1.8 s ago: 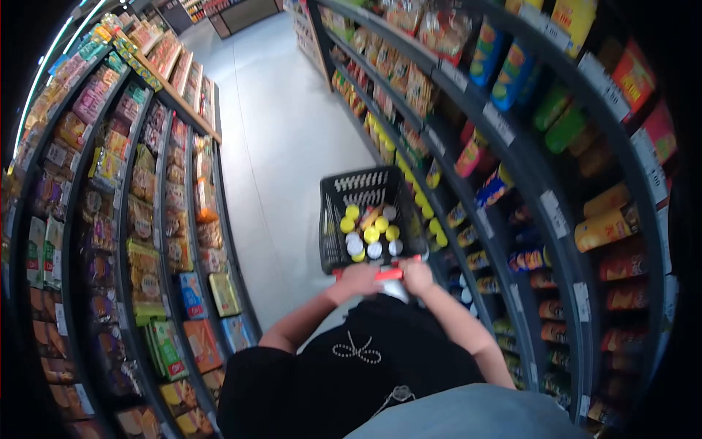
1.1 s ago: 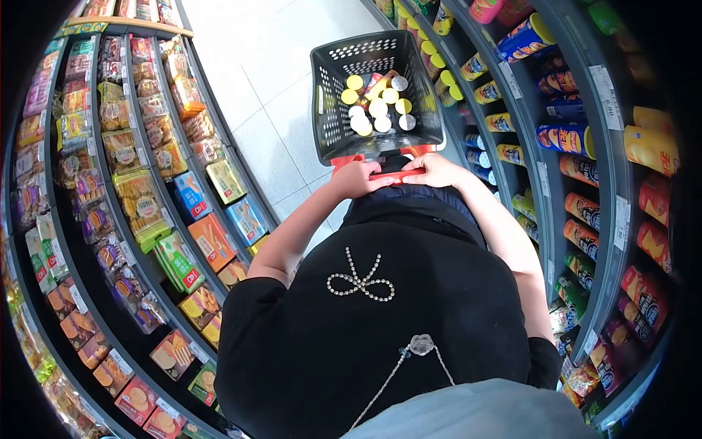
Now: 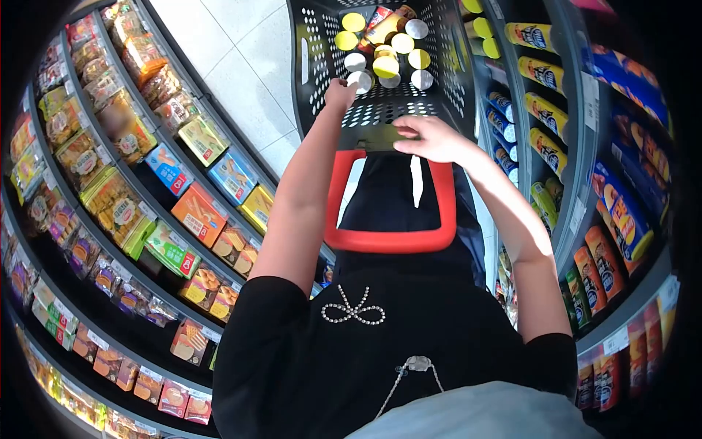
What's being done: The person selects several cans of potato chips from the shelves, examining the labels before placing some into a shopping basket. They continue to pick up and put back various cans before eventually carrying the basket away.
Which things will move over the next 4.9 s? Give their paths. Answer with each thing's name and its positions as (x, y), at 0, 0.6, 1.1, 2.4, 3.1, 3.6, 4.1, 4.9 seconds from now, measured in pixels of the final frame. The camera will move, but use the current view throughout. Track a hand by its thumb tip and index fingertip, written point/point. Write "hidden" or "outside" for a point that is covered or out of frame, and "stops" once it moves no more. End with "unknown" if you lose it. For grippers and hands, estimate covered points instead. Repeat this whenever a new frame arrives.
black shopping basket with red handle: (382, 77) (386, 44) stops
pink chip can with yellow lid: (385, 67) (380, 55) (384, 55) (544, 353) (494, 418) (498, 412) (522, 404) (535, 394)
lime-green chip can with white lid: (359, 83) (361, 79) (363, 81) (539, 158) (531, 385) (539, 378) (553, 364) (530, 388)
left hand: (358, 86)/(344, 85) (373, 90)/(350, 67) (371, 93)/(355, 72) (521, 169)/(546, 128) (526, 410)/(566, 385) (556, 391)/(556, 379) (570, 386)/(562, 361) (543, 409)/(550, 381)
right hand: (396, 145)/(396, 124) (388, 77)/(372, 58) (390, 73)/(375, 60) (525, 342)/(557, 345) (495, 413)/(517, 410) (500, 414)/(522, 399) (533, 404)/(547, 392) (550, 396)/(565, 379)

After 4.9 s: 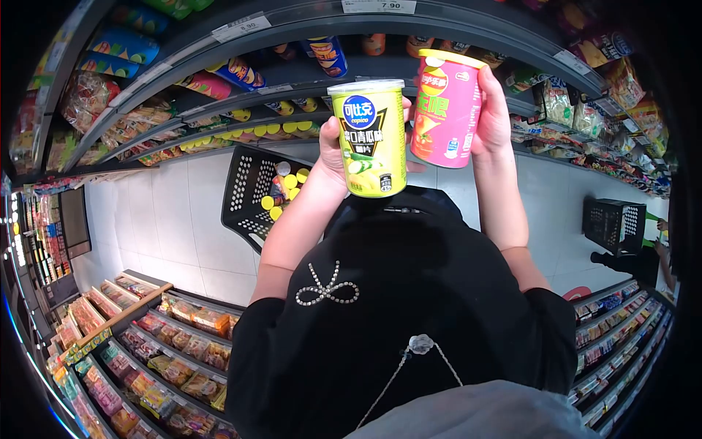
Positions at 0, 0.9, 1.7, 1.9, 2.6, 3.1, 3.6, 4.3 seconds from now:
pink chip can with yellow lid: (446, 109) (511, 75) hidden hidden hidden hidden hidden hidden
lime-green chip can with white lid: (371, 138) (351, 129) (334, 136) (323, 138) (280, 160) (276, 158) (278, 152) (361, 77)
left hand: (324, 119)/(402, 95) (315, 131)/(377, 85) (297, 134)/(344, 113) (285, 139)/(334, 118) (247, 169)/(287, 139) (243, 167)/(282, 135) (248, 162)/(286, 124) (302, 51)/(373, 43)
right hand: (487, 67)/(436, 57) (493, 113)/(498, 59) unknown

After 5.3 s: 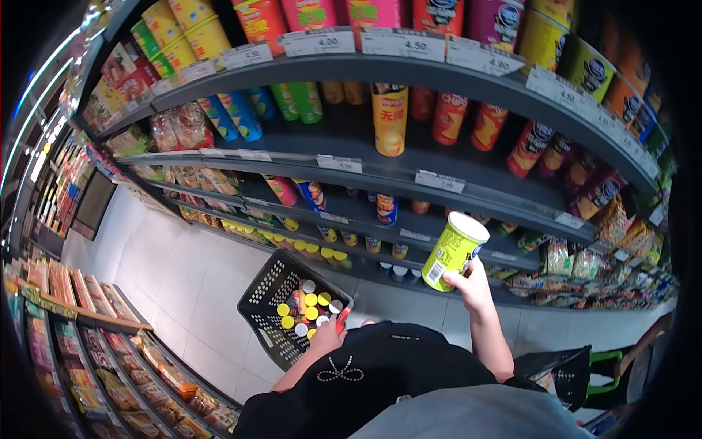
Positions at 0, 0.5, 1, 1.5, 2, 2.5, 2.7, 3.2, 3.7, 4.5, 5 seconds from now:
black shopping basket with red handle: (294, 309) (292, 313) (276, 299) (263, 293) (254, 295) (258, 290) (260, 290) (270, 292) (272, 292) (271, 291) (275, 301)
lime-green chip can with white lid: (454, 251) (424, 249) (407, 235) (345, 188) (259, 110) (418, 63) (571, 64) hidden (604, 32) hidden hidden
left hand: (347, 334)/(335, 313) (335, 342)/(323, 340) (312, 320)/(301, 319) (297, 310)/(287, 308) (295, 310)/(286, 309) (295, 310)/(289, 309) (296, 310)/(289, 308) (295, 310)/(286, 309) (295, 309)/(287, 308) (296, 309)/(287, 306) (311, 323)/(304, 325)
right hand: (443, 276)/(451, 249) (417, 274)/(419, 245) (400, 260)/(404, 232) (338, 210)/(341, 191) (252, 153)/(264, 107) (400, 109)/(418, 64) (550, 88)/(569, 63) unknown

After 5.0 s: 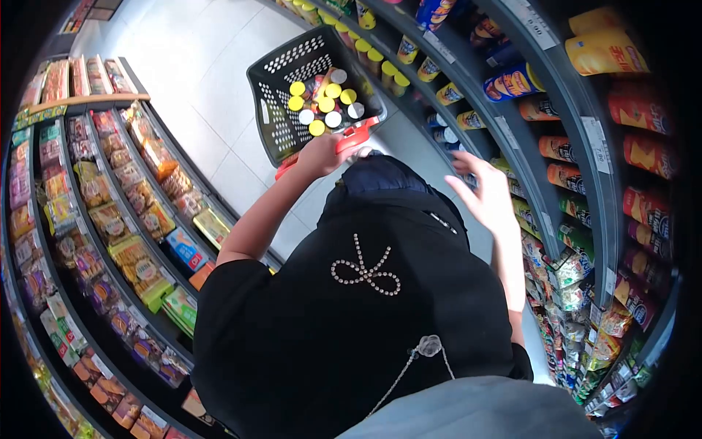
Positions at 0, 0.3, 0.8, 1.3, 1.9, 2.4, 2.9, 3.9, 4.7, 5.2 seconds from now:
black shopping basket with red handle: (315, 99) (318, 112) (318, 121) (318, 118) (321, 119) (321, 124) (324, 127) (327, 126) (324, 122) (335, 124)
left hand: (354, 151)/(342, 148) (360, 175)/(354, 164) (337, 190)/(330, 192) (337, 185)/(327, 194) (336, 186)/(325, 194) (337, 185)/(325, 195) (338, 185)/(327, 194) (337, 183)/(326, 193) (337, 183)/(326, 189) (224, 303)/(230, 211)
right hand: (450, 181)/(459, 155) (381, 177)/(382, 155) (360, 195)/(358, 181) (440, 171)/(437, 126) unknown

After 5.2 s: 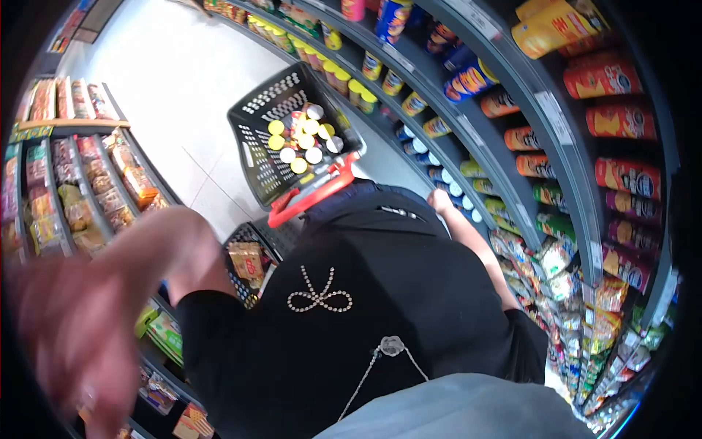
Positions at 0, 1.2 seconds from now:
left hand: (174, 192)/(192, 116) outside
right hand: (426, 201)/(428, 202) (430, 215)/(429, 213)

